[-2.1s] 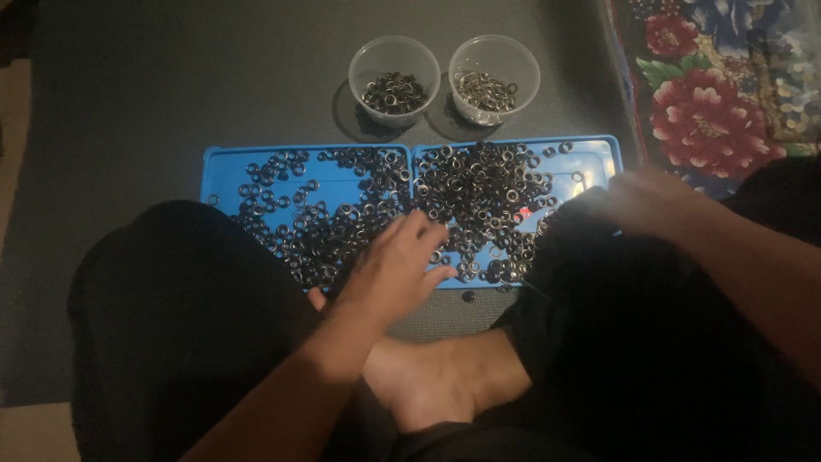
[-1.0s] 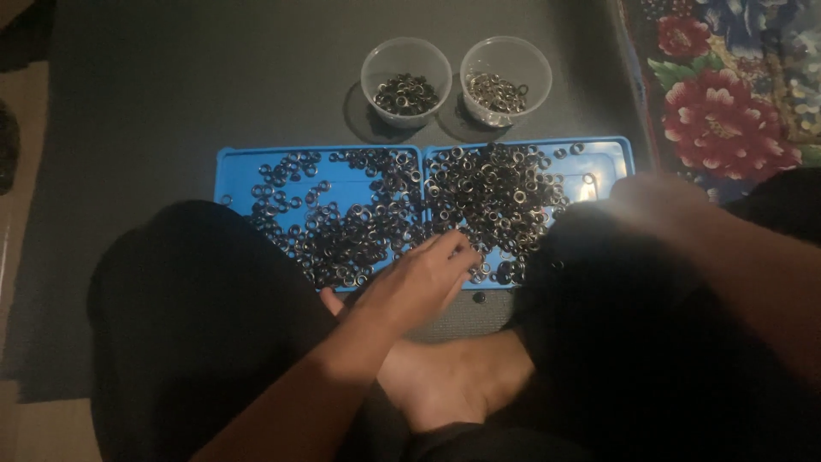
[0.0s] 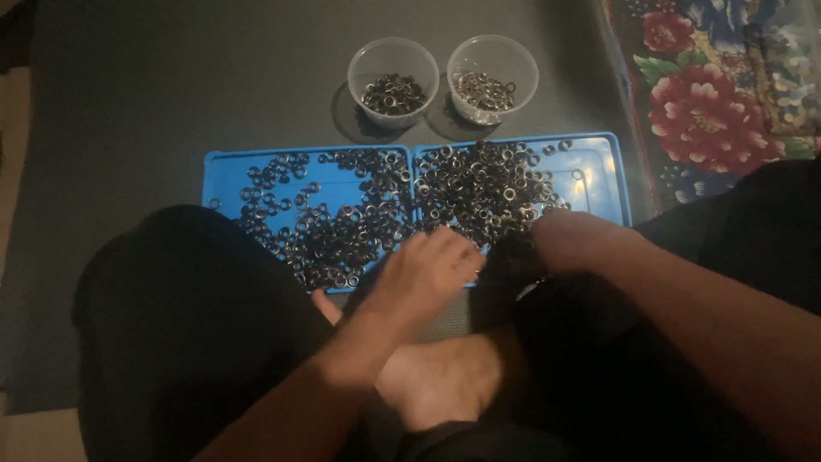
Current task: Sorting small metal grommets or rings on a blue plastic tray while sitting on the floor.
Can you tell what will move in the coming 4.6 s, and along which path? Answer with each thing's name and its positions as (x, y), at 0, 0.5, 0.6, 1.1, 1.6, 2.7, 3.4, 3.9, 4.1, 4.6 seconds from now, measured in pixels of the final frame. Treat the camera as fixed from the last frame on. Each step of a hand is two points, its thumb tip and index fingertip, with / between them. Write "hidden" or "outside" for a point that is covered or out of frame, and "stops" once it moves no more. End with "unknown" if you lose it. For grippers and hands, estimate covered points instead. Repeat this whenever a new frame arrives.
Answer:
small bunch of metal rings: hidden hidden hidden hidden (549, 221) (528, 214) (541, 212) (538, 225) (539, 227) (547, 219)
left hand: (476, 264)/(476, 261) (483, 308)/(488, 300) (489, 310)/(490, 310) (484, 293)/(493, 270) (474, 292)/(489, 252) (450, 258)/(449, 228) (418, 235)/(414, 212) (404, 234)/(403, 227) (401, 232)/(402, 231) (404, 235)/(401, 238)
right hand: (551, 256)/(562, 259) (571, 249)/(585, 242) (549, 258)/(571, 262) (528, 224)/(538, 227) (537, 229)/(535, 223) (512, 220)/(513, 210) (544, 201)/(537, 210) (534, 239)/(536, 230) (530, 240)/(533, 230) (528, 231)/(537, 223)

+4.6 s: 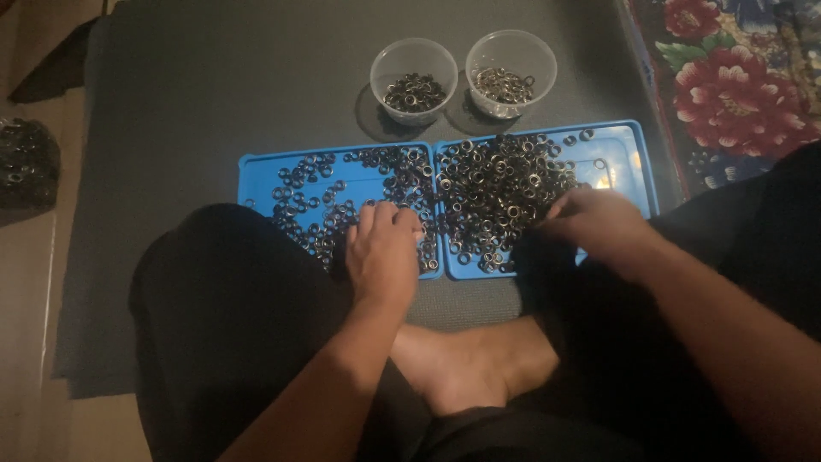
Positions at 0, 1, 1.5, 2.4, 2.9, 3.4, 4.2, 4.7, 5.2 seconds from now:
small bunch of metal rings: (562, 213) (552, 215) (546, 216) (540, 221) (536, 224) (558, 218) hidden hidden (549, 213)
left hand: (416, 233)/(414, 237) (398, 223)/(407, 209) (430, 237)/(424, 226) (418, 238)/(419, 235) (408, 229)/(412, 220) (404, 233)/(409, 220) (410, 234)/(410, 223) (403, 240)/(415, 219) (424, 233)/(426, 214)
right hand: (543, 226)/(551, 218) (542, 248)/(543, 217) (545, 217)/(532, 216) (524, 234)/(528, 226) (526, 226)/(529, 230) (563, 237)/(556, 218) (550, 215)/(551, 207) (518, 240)/(527, 223) (543, 211)/(548, 216)

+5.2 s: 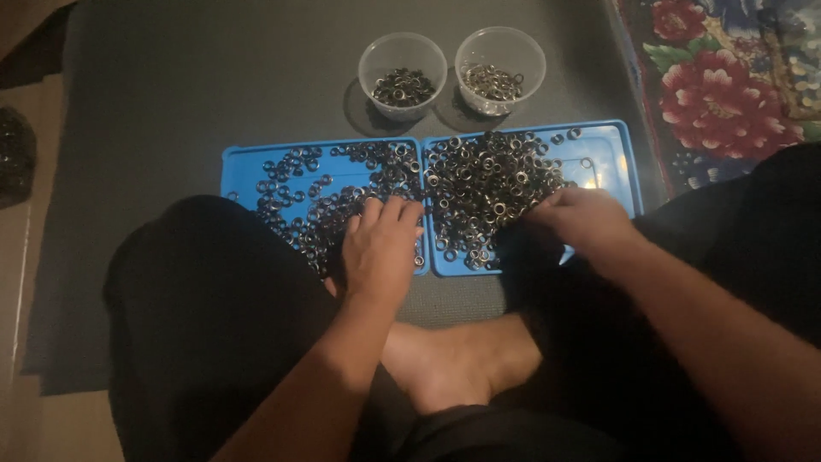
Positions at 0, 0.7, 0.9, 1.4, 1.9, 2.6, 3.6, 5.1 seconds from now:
left hand: (417, 231)/(419, 213) (419, 231)/(422, 220) (419, 229)/(420, 223) (388, 218)/(386, 216) (409, 245)/(405, 241) (398, 239)/(395, 237) (427, 254)/(415, 253) (410, 225)/(405, 230)
right hand: (536, 212)/(540, 216) (518, 235)/(530, 220) (516, 238)/(523, 227) (528, 211)/(527, 215) (519, 229)/(534, 232) (538, 230)/(548, 230) (537, 234)/(556, 228) (529, 202)/(523, 198)

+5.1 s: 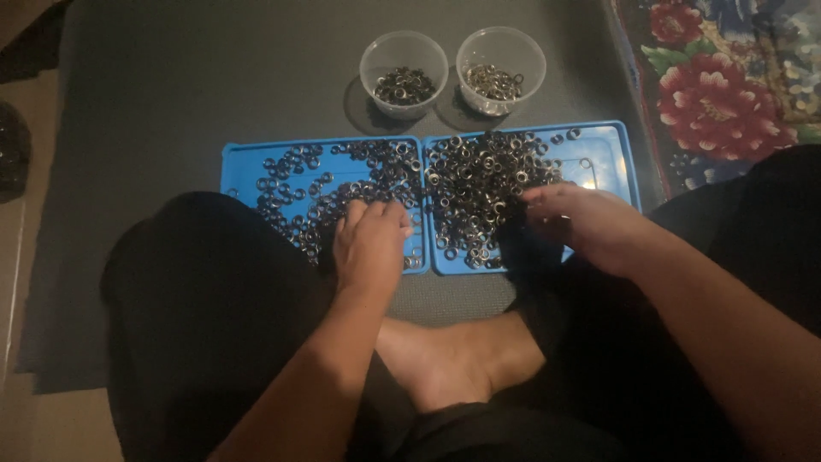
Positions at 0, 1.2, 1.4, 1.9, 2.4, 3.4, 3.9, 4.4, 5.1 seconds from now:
small bunch of metal rings: (541, 213) (528, 224) (529, 225) (544, 205) (523, 231) (530, 223) (533, 219) (541, 215) hidden
left hand: (409, 228)/(404, 233) (472, 265)/(479, 251) (470, 263)/(467, 261) (462, 268)/(455, 254) (461, 269)/(465, 258) (470, 245)/(476, 248) (461, 253)/(474, 245) (462, 258)/(479, 236) (474, 272)/(476, 257)
right hand: (528, 206)/(521, 201) (512, 239)/(520, 221) (515, 232)/(517, 221) (542, 202)/(542, 204) (509, 245)/(505, 229) (527, 234)/(538, 233) (517, 231)/(525, 216) (525, 217)/(530, 213) (497, 262)/(489, 242)

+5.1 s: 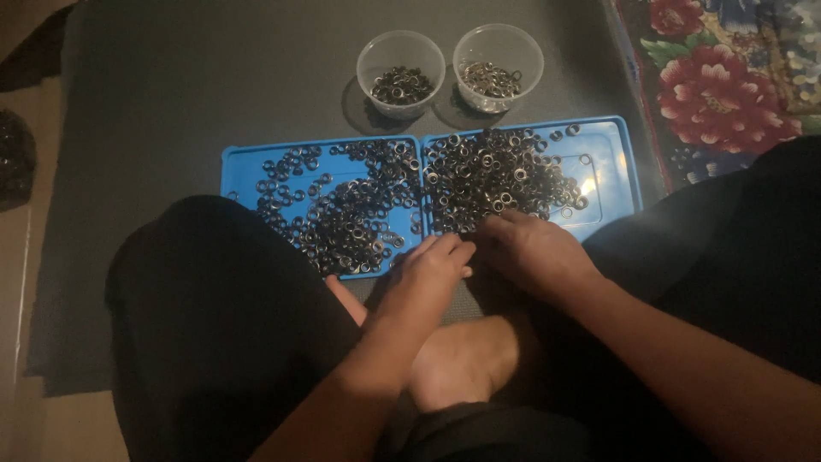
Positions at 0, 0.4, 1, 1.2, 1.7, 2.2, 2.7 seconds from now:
small bunch of metal rings: hidden hidden (519, 217) (513, 216) (542, 202) hidden hidden
left hand: (471, 267)/(473, 252) (464, 266)/(467, 257) (460, 260)/(474, 247) (470, 259)/(483, 251) (483, 250)/(474, 241) (469, 259)/(465, 246) (454, 235)/(453, 231)
right hand: (494, 256)/(485, 236) (488, 252)/(489, 239) (499, 226)/(504, 223) (504, 224)/(502, 224) (539, 201)/(541, 204) (562, 205)/(612, 214) (569, 206)/(585, 221)

